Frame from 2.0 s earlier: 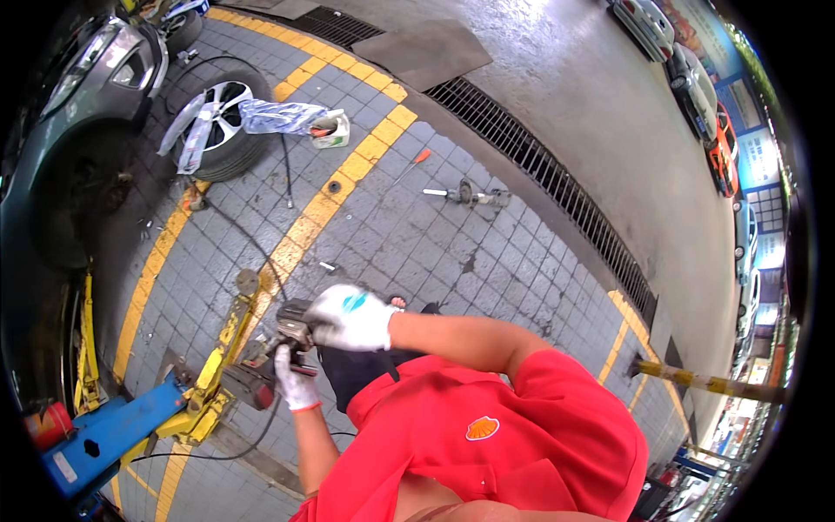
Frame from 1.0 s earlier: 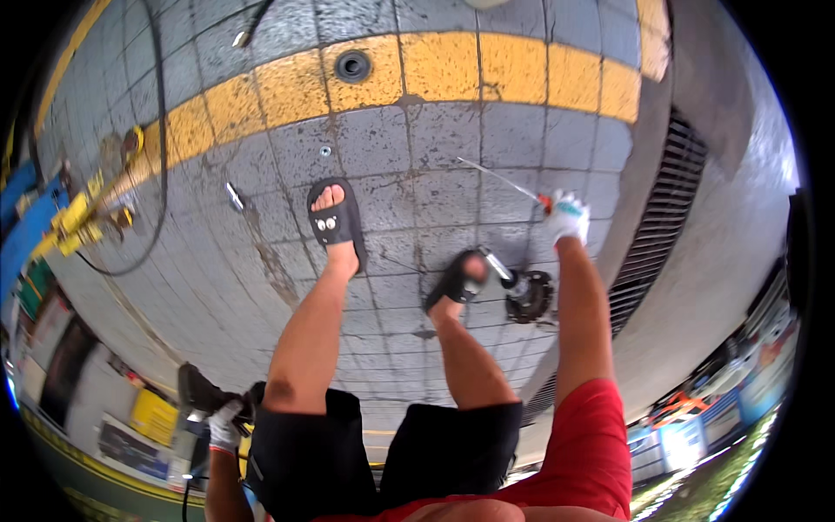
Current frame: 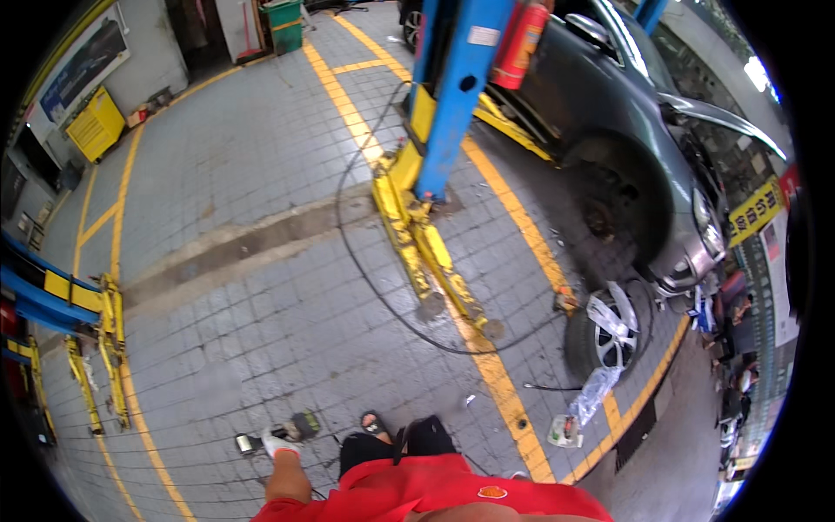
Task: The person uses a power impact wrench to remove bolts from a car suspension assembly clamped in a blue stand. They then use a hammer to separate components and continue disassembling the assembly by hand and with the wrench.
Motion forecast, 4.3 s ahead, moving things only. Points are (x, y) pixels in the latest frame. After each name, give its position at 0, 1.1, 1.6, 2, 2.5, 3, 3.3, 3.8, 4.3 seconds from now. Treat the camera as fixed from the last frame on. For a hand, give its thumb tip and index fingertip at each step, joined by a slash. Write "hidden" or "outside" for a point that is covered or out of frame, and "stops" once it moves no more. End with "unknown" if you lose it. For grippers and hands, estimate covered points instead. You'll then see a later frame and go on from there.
cordless impact wrench: (277, 435) (211, 148) (235, 83) (259, 49) (290, 23) (321, 5) outside outside outside
long orange-handled screwdriver: hidden hidden (314, 25) (334, 11) (352, 1) (374, 2) (384, 3) outside outside
left hand: (266, 422)/(276, 424) (217, 147)/(219, 150) (248, 81)/(248, 84) (264, 49)/(262, 51) (293, 24)/(292, 25) (323, 6)/(322, 7) outside outside outside
right hand: (498, 470)/(500, 475) (344, 132)/(351, 138) (317, 35)/(322, 40) (337, 47)/(337, 48) (349, 7)/(352, 10) (368, 14)/(368, 16) (382, 6)/(382, 10) outside outside

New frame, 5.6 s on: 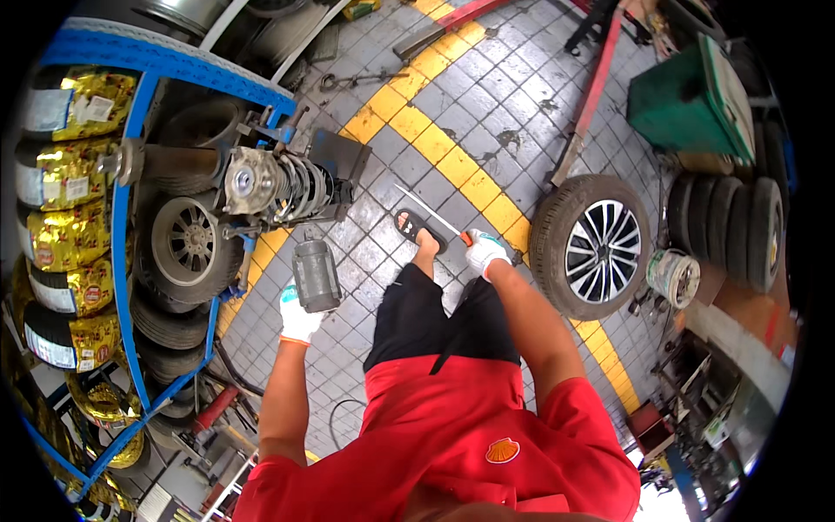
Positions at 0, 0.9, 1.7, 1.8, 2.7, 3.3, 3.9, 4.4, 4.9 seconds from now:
cordless impact wrench: (314, 275) (318, 253) (325, 249) (319, 240) (327, 234) (328, 244) (325, 239) (321, 247) (290, 268)
long orange-handled screwdriver: (444, 222) (353, 187) (354, 185) (353, 184) (319, 141) (308, 129) (309, 127) (325, 159) (342, 151)
left hand: (329, 293)/(317, 270) (285, 248)/(299, 237) (281, 247)/(307, 239) (276, 236)/(306, 227) (303, 231)/(313, 227) (278, 241)/(312, 232) (289, 239)/(301, 228) (285, 244)/(294, 237) (293, 249)/(289, 251)
right hand: (469, 245)/(468, 239) (373, 200)/(373, 199) (372, 200)/(375, 200) (373, 199)/(376, 198) (335, 152)/(327, 143) (320, 116)/(319, 120) (319, 123)/(312, 104) (326, 157)/(332, 164) (363, 140)/(356, 143)

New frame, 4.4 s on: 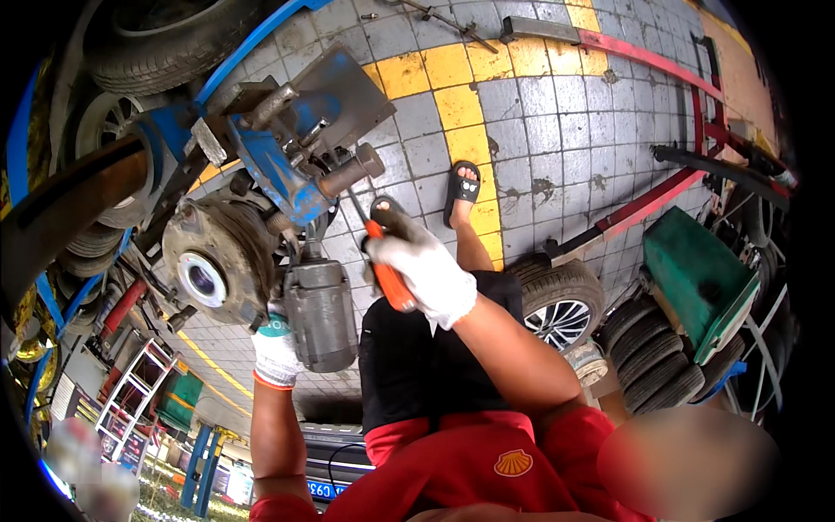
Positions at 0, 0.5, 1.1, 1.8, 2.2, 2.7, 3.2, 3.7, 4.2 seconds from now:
cordless impact wrench: (320, 315) (282, 345) (276, 360) (288, 382) (289, 392) (306, 376) (286, 306) (303, 260) (313, 238)
long orange-handled screwdriver: (368, 227) (369, 119) (322, 94) (296, 101) (301, 112) (315, 116) (342, 142) (373, 173) (376, 191)
left hand: (273, 296)/(284, 280) (284, 311)/(275, 298) (273, 338)/(250, 334) (275, 340)/(250, 340) (276, 347)/(249, 349) (248, 343)/(215, 348) (275, 367)/(235, 376) (310, 275)/(263, 260) (315, 273)/(275, 260)
right hand: (376, 247)/(371, 224) (400, 118)/(389, 116) (345, 83)/(339, 88) (309, 84)/(299, 88) (313, 93)/(301, 97) (321, 115)/(316, 105) (358, 159)/(356, 150) (372, 190)/(373, 190) (372, 208)/(374, 208)

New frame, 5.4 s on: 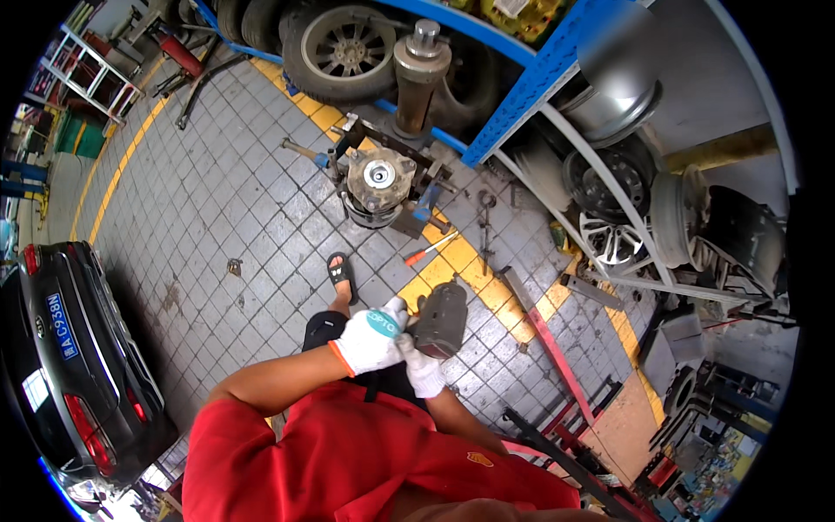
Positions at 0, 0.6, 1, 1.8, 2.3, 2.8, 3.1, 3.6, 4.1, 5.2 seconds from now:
cordless impact wrench: (441, 321) (456, 384) (384, 348) (354, 164) (355, 157) (345, 168) (344, 175) (347, 175) (335, 174) (338, 186)
chrome deep socket: hidden (366, 322) (334, 282) (239, 291) (211, 246) (183, 204) (188, 170) (236, 168) (280, 167) (278, 166)
left hand: (407, 342)/(400, 320) (341, 258)/(348, 282) (299, 219)/(311, 237) (231, 250)/(232, 256) (216, 208)/(217, 217) (194, 171)/(193, 177) (205, 140)/(202, 145) (285, 147)/(291, 149) (302, 168)/(303, 174) (299, 170)/(302, 173)
right hand: (397, 336)/(411, 321) (435, 390)/(431, 371) (359, 362)/(362, 325) (339, 161)/(341, 162) (342, 162)/(347, 168) (335, 169)/(337, 175) (330, 173)/(342, 176) (330, 176)/(335, 186) (317, 180)/(323, 184) (319, 190)/(333, 193)

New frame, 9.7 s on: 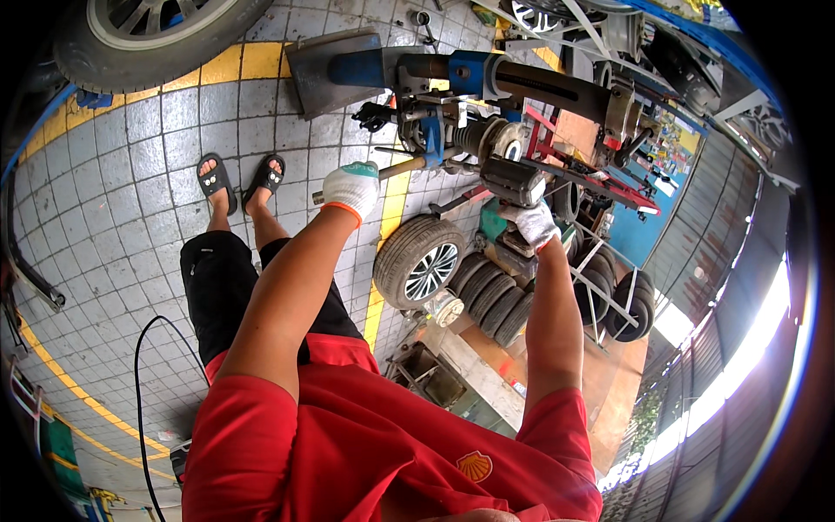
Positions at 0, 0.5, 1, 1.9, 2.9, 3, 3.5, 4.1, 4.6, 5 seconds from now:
cordless impact wrench: (514, 200) (514, 201) (515, 200) (508, 189) (398, 314) (374, 335) (383, 322) (469, 245) (512, 161) (509, 170)
left hand: (370, 179)/(365, 178) (367, 179)/(365, 178) (368, 180)/(365, 179) (364, 178)/(358, 178) (462, 174)/(432, 153) (505, 173)/(486, 146) (492, 161)/(504, 120) (484, 160)/(496, 116) stops
right hand: (500, 212)/(502, 194) (500, 211)/(501, 195) (501, 212)/(502, 195) (503, 213)/(502, 200) (391, 310)/(392, 311) (366, 330)/(367, 334) (374, 321)/(375, 323) (466, 245)/(461, 236) (507, 168)/(504, 158) (501, 172)/(497, 162)

